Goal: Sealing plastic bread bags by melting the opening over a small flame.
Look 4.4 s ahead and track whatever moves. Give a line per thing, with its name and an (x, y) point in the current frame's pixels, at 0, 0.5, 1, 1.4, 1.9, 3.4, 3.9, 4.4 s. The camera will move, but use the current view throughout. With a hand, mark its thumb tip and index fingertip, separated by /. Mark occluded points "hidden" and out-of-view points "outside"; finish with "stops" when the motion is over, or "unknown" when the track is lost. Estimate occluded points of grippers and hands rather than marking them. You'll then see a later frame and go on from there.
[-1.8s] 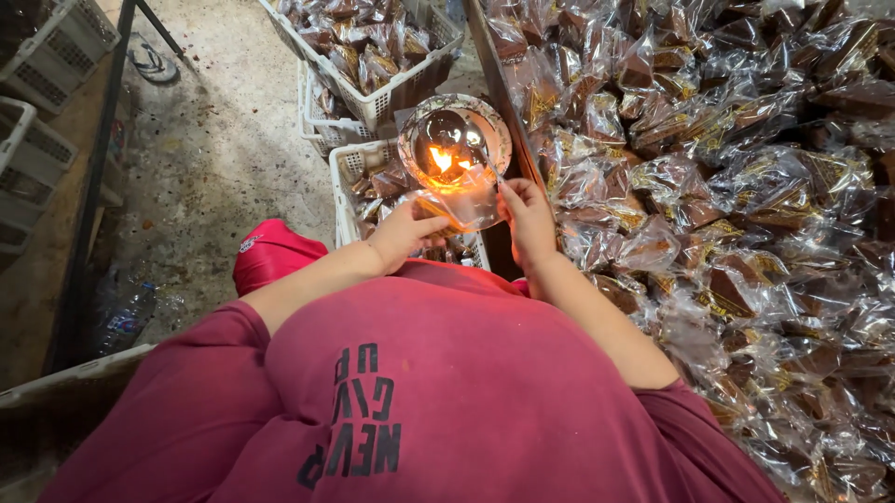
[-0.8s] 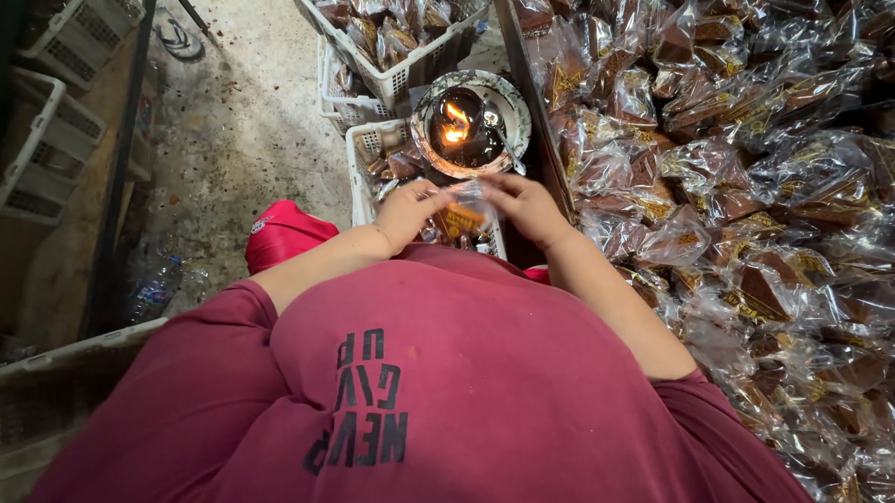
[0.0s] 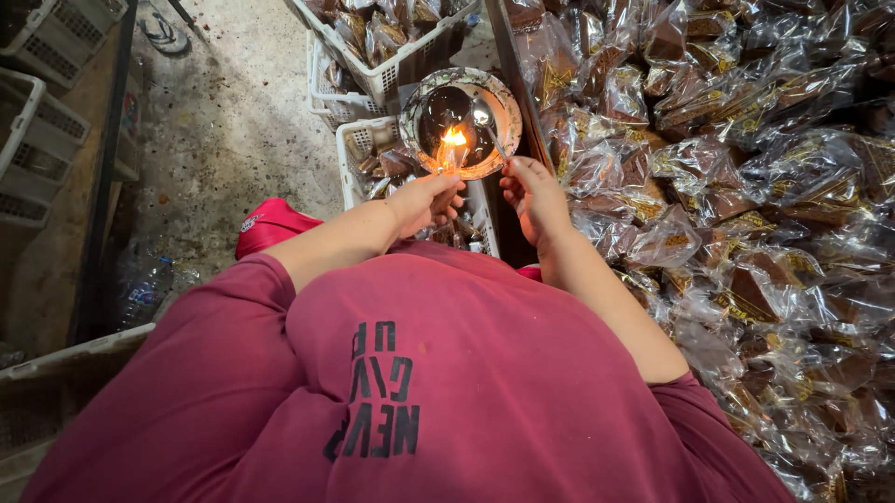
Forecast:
clear bag of brown bread: (446, 179) (455, 195) (431, 209) hidden hidden hidden hidden hidden
clear bag of brown bread: hidden (574, 156) (578, 149) (578, 141) (444, 188) (433, 193) (434, 183) (431, 176)
left hand: (459, 177)/(462, 186) (453, 205)/(438, 177) (425, 189)/(412, 185) (427, 201)/(428, 195) (444, 197)/(433, 164) (456, 203)/(448, 194) (435, 183)/(435, 172) (434, 196)/(420, 171)
right hand: (514, 160)/(511, 160) (476, 187)/(476, 203) (541, 166)/(564, 141) (556, 150)/(577, 129) (471, 200)/(466, 172) (445, 209)/(458, 205) (467, 195)/(475, 194) (464, 194)/(475, 194)

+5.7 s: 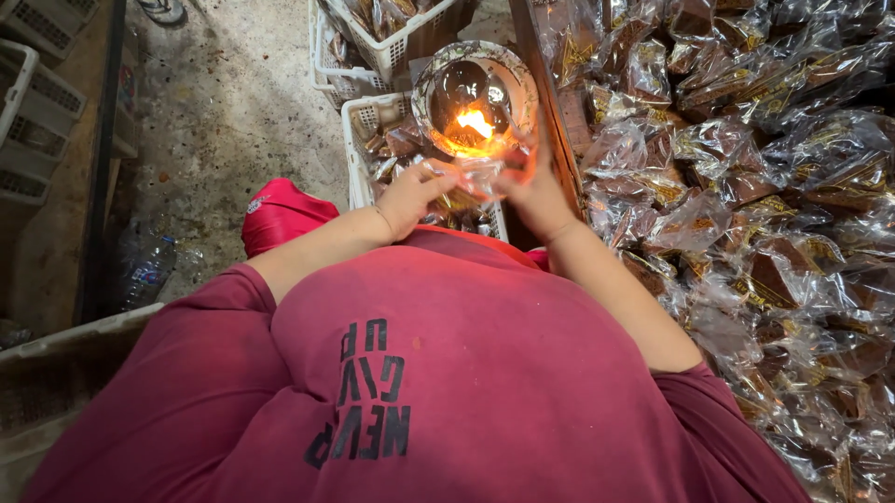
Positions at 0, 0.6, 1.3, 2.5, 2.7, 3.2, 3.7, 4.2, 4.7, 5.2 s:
clear bag of brown bread: (473, 179) (471, 196) (479, 191) (477, 194) (478, 178) (472, 201) (476, 204) (466, 154) (488, 165) (476, 201)
left hand: (458, 177)/(455, 175) (485, 223)/(477, 188) (488, 202)/(489, 195) (468, 196)/(467, 167) (462, 191)/(455, 163) (481, 207)/(473, 190) (469, 195)/(478, 177) (477, 169)/(479, 169) (489, 195)/(489, 191) (482, 190)/(484, 185)
right hand: (489, 181)/(520, 130) (493, 163)/(495, 177) (493, 158)/(490, 160) (512, 164)/(506, 155) (550, 141)/(536, 151) (495, 174)/(499, 146) (486, 183)/(489, 188) (552, 140)/(543, 142) (506, 156)/(499, 157) (497, 167)/(505, 180)

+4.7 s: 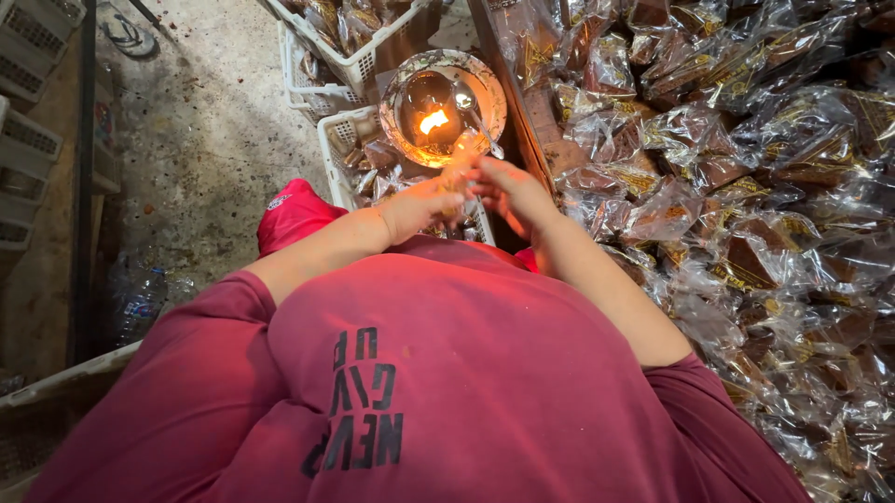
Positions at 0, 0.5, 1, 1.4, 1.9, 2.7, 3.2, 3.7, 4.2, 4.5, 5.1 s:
clear bag of brown bread: (461, 170) (453, 206) hidden hidden hidden hidden hidden hidden hidden hidden hidden
clear bag of brown bread: (607, 136) (607, 136) (558, 119) (445, 184) (441, 198) (431, 156) (459, 198) (431, 203) hidden hidden hidden
clear bag of brown bread: (618, 177) (618, 177) (618, 177) (618, 177) (618, 177) (618, 177) (618, 177) (618, 177) (615, 167) (545, 138) (442, 190)
left hand: (465, 200)/(465, 196) (457, 196)/(460, 191) (438, 193)/(429, 179) (444, 197)/(451, 183) (434, 184)/(426, 182) (443, 167)/(444, 179) (459, 209)/(459, 185) (432, 190)/(423, 182) (425, 194)/(420, 185) (414, 178)/(426, 180) (436, 199)/(429, 171)
right hand: (478, 160)/(472, 161) (470, 171)/(480, 183) (571, 124)/(573, 117) (450, 192)/(457, 178) (457, 192)/(467, 190) (507, 147)/(501, 150) (472, 169)/(472, 172) (522, 141)/(521, 146) (555, 144)/(596, 126) (548, 135)/(559, 127) (486, 155)/(490, 137)

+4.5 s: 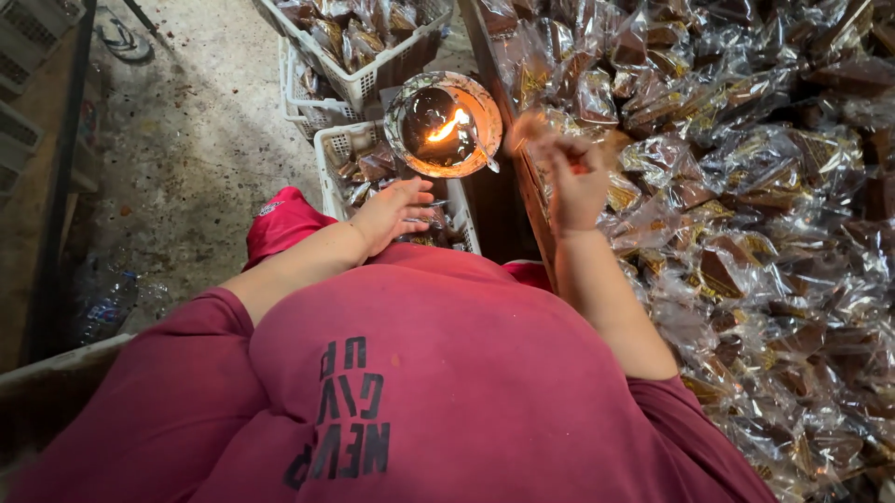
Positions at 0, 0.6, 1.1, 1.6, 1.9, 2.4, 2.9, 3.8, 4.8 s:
clear bag of brown bread: (548, 142) (449, 188) (437, 199) (449, 199) (432, 166) (464, 195) (433, 215) hidden hidden
clear bag of brown bread: hidden (614, 186) (614, 186) (614, 186) (614, 186) (614, 186) (614, 186) (516, 147) (440, 185)
left hand: (418, 180)/(427, 184) (437, 201)/(431, 176) (424, 183)/(420, 188) (459, 232)/(455, 204) (441, 179)/(451, 182) (466, 226)/(468, 211) (437, 207)/(429, 199) (456, 207)/(442, 162) (435, 193)/(426, 173)
right hand: (546, 146)/(556, 139) (487, 162)/(489, 148) (458, 207)/(467, 198) (510, 156)/(506, 165) (504, 159)/(497, 160) (472, 179)/(470, 183) (472, 178)/(474, 194) (477, 182)/(502, 130) (452, 206)/(459, 200)

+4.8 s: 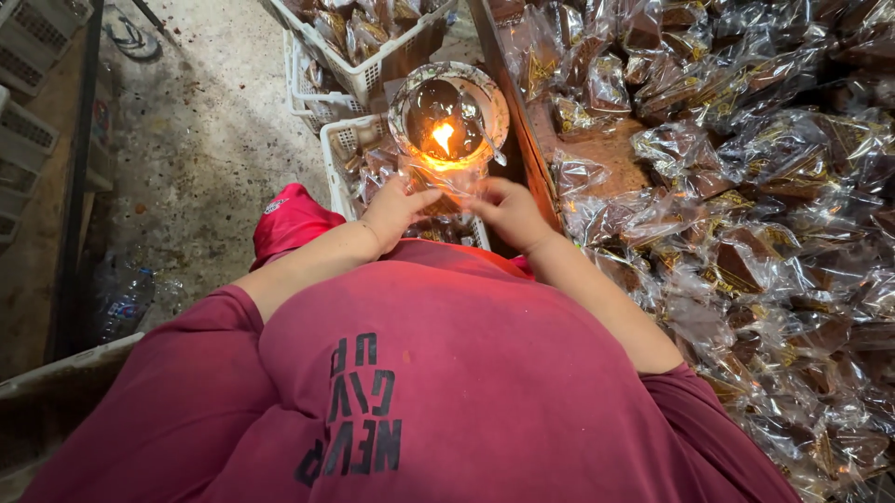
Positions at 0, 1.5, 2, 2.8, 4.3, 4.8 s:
clear bag of brown bread: (447, 183) (459, 211) (465, 208) (456, 172) hidden hidden
clear bag of brown bread: (576, 176) (576, 176) (576, 176) (576, 176) (442, 193) (472, 188)
left hand: (443, 191)/(434, 170) (472, 242)/(461, 207) (471, 233)/(463, 214) (459, 189)/(462, 200) (454, 195)/(446, 179) (447, 202)/(445, 186)
right hand: (461, 204)/(468, 197) (477, 181)/(480, 193) (526, 155)/(513, 151) (502, 164)/(489, 162) (497, 173)/(492, 168) (484, 190)/(516, 135)

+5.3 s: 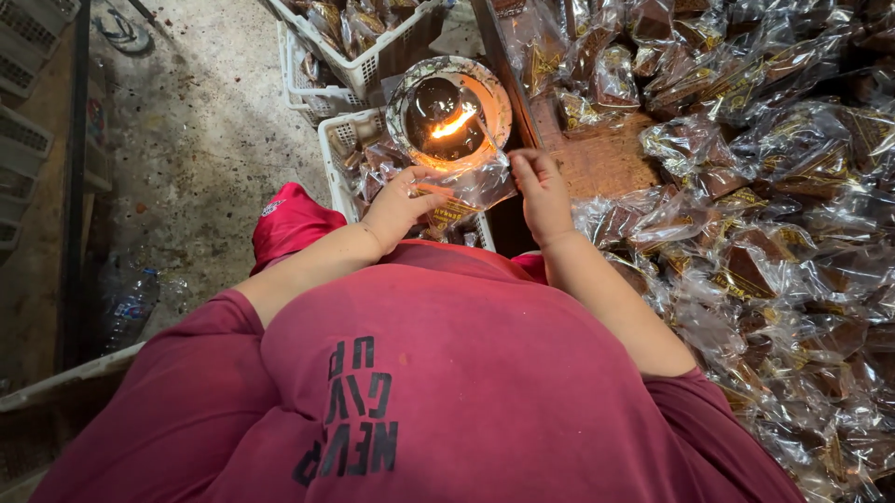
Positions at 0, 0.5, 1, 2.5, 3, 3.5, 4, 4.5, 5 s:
clear bag of brown bread: (461, 196) (463, 210) (461, 215) (413, 208) hidden hidden hidden hidden hidden
bunch of bagged bread slices: hidden hidden hidden (802, 139) (802, 139) (801, 164) (727, 143) (640, 138) (625, 139)
left hand: (451, 203)/(443, 177) (455, 203)/(448, 201) (474, 242)/(464, 210) (414, 191)/(400, 189) (310, 252)/(278, 232) (305, 249)/(264, 236) (307, 258)/(269, 242) (307, 268)/(273, 251) (313, 263)/(282, 243)
right hand: (519, 155)/(512, 151) (496, 170)/(487, 158) (481, 182)/(480, 194) (496, 175)/(497, 173) (798, 88)/(881, 89) (861, 144)/(872, 135) (760, 137)/(783, 127) (659, 141)/(693, 123) (840, 116)/(854, 117)

